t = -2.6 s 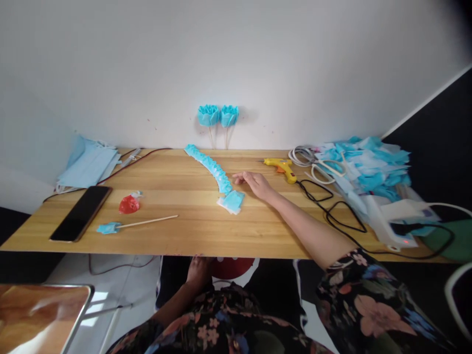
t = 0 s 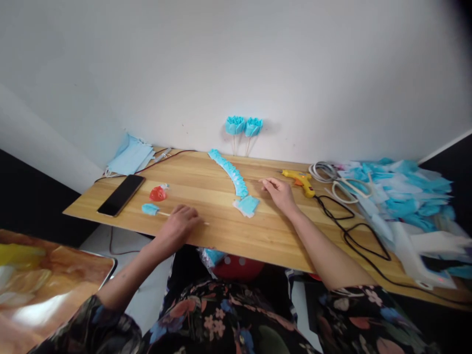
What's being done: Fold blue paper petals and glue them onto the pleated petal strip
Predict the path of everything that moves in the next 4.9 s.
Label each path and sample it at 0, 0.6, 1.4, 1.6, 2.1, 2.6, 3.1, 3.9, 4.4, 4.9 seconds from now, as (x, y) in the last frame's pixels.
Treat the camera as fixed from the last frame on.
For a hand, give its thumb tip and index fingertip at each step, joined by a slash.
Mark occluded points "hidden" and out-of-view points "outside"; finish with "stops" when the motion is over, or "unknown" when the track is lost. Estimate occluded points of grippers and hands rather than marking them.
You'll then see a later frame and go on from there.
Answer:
wooden stick with blue bud: (165, 214) (199, 199) stops
left hand: (195, 219)/(203, 221) (209, 199)/(220, 203) (230, 185)/(237, 178) (231, 187)/(238, 181) (234, 199)/(241, 204) (226, 176)/(232, 174) (232, 175)/(233, 182) (236, 178)/(232, 182) (241, 183)/(237, 188) (240, 187)/(237, 189)
right hand: (262, 181)/(258, 182) (264, 181)/(264, 188) (251, 193)/(253, 200) unknown

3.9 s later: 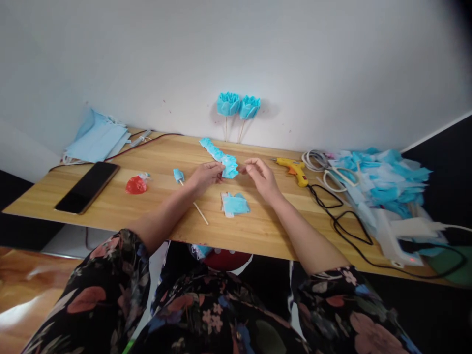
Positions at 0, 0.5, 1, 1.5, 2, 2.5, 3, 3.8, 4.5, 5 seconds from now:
pleated blue petal strip: (223, 160) (228, 164) (229, 165) (228, 165) (229, 166) (228, 166) (229, 167) stops
left hand: (229, 166)/(225, 171) (235, 173)/(230, 177) (233, 176)/(230, 179) (230, 172)/(227, 178) (232, 175)/(228, 180) (229, 171)/(226, 176) (229, 172)/(226, 177) (232, 173)/(229, 180) (234, 177)/(229, 182) (234, 175)/(230, 176)
right hand: (244, 167)/(242, 165) (234, 176)/(235, 160) (234, 176)/(236, 159) (235, 175)/(235, 160) (233, 180)/(234, 161) (236, 174)/(234, 160) (232, 181)/(233, 159) (234, 177)/(234, 161) stops

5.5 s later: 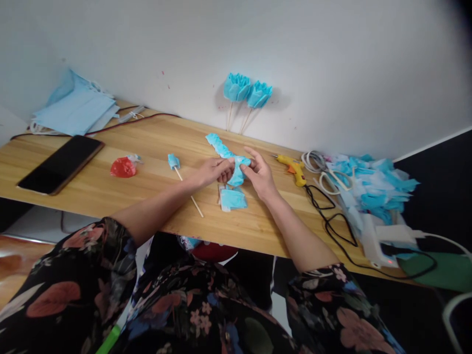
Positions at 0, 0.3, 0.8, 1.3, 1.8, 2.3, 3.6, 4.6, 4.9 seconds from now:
small stack of blue paper squares: (233, 200) (233, 200) (233, 200) (233, 200) (233, 200) (233, 200) (233, 200) (233, 200) (225, 212)
left hand: (235, 162)/(231, 175) (233, 165)/(232, 167) (236, 169)/(233, 170) (234, 162)/(227, 175) (236, 161)/(233, 160) (239, 165)/(236, 161) (232, 161)/(234, 155) (225, 147)/(222, 150) (224, 146)/(222, 150)
right hand: (239, 164)/(242, 148) (236, 168)/(239, 148) (237, 165)/(240, 149) (236, 167)/(239, 150) (235, 169)/(237, 149) (237, 164)/(241, 146) (252, 152)/(239, 146) (251, 158)/(249, 166) (230, 218)/(226, 210)

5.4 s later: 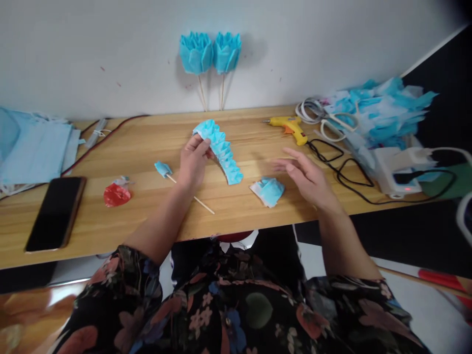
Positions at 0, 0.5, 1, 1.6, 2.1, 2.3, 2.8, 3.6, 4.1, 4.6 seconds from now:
pleated blue petal strip: (221, 148) (227, 153) (227, 156) (219, 146) (211, 142) (208, 140) (209, 141) (214, 145) (217, 148) (219, 150)
left hand: (211, 138)/(210, 140) (222, 143)/(220, 141) (224, 146)/(221, 140) (207, 135)/(205, 129) (197, 131)/(192, 129) (192, 130)/(188, 129) (195, 131)/(192, 126) (200, 132)/(198, 130) (205, 135)/(203, 132) (208, 136)/(206, 132)
right hand: (286, 165)/(280, 150) (228, 133)/(221, 125) (227, 141)/(221, 124) (230, 134)/(216, 142) (226, 141)/(221, 153) (224, 152)/(217, 156) (225, 166)/(214, 152) (223, 157)/(231, 163) (222, 157)/(224, 158) (222, 158)/(227, 161)

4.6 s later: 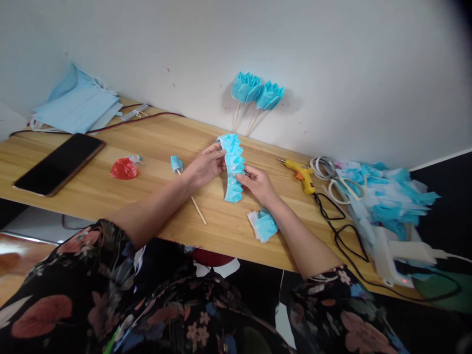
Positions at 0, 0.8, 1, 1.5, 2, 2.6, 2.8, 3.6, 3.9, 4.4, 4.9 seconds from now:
pleated blue petal strip: (235, 166) (239, 172) (240, 173) (241, 174) (239, 173) (239, 175) (239, 177) (241, 177) (240, 179) (239, 181) (237, 183)
left hand: (230, 150)/(230, 147) (239, 162)/(240, 154) (243, 169)/(242, 159) (241, 165)/(238, 160) (242, 162)/(238, 160) (243, 164)/(238, 165) (243, 164)/(238, 164) (246, 167)/(242, 167) (245, 166)/(239, 168) (245, 167)/(235, 172) (245, 166)/(238, 169)
right hand: (235, 173)/(237, 179) (243, 165)/(245, 173) (244, 164)/(247, 171) (245, 164)/(245, 164) (244, 166)/(243, 169) (245, 165)/(245, 169) (242, 166)/(245, 173) (244, 166)/(246, 172) (248, 163)/(250, 174) (247, 164)/(248, 170) (249, 163)/(250, 174)

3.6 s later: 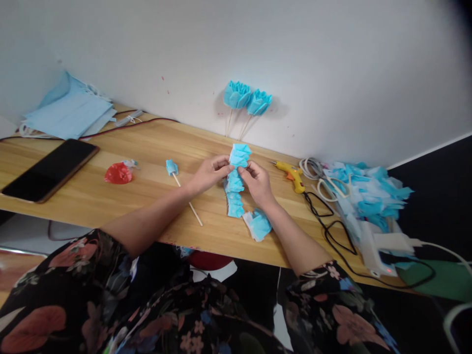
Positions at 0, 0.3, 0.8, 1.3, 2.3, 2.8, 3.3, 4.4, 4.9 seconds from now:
pleated blue petal strip: (235, 179) (234, 180) (233, 183) (231, 184) (230, 182) (222, 163) (224, 169) stops
left hand: (239, 169)/(235, 169) (238, 167)/(233, 170) (238, 169)/(229, 174) (238, 168)/(232, 171) (234, 163)/(229, 167) (208, 133)/(209, 140) (208, 147)/(206, 141) (223, 177)/(226, 179) (221, 176)/(228, 174)
right hand: (237, 168)/(240, 174) (241, 165)/(244, 176) (240, 165)/(241, 171) (242, 164)/(243, 175) (246, 165)/(239, 173) (238, 172)/(232, 158) (241, 168)/(237, 170) (231, 180)/(230, 181) (238, 178)/(230, 177)

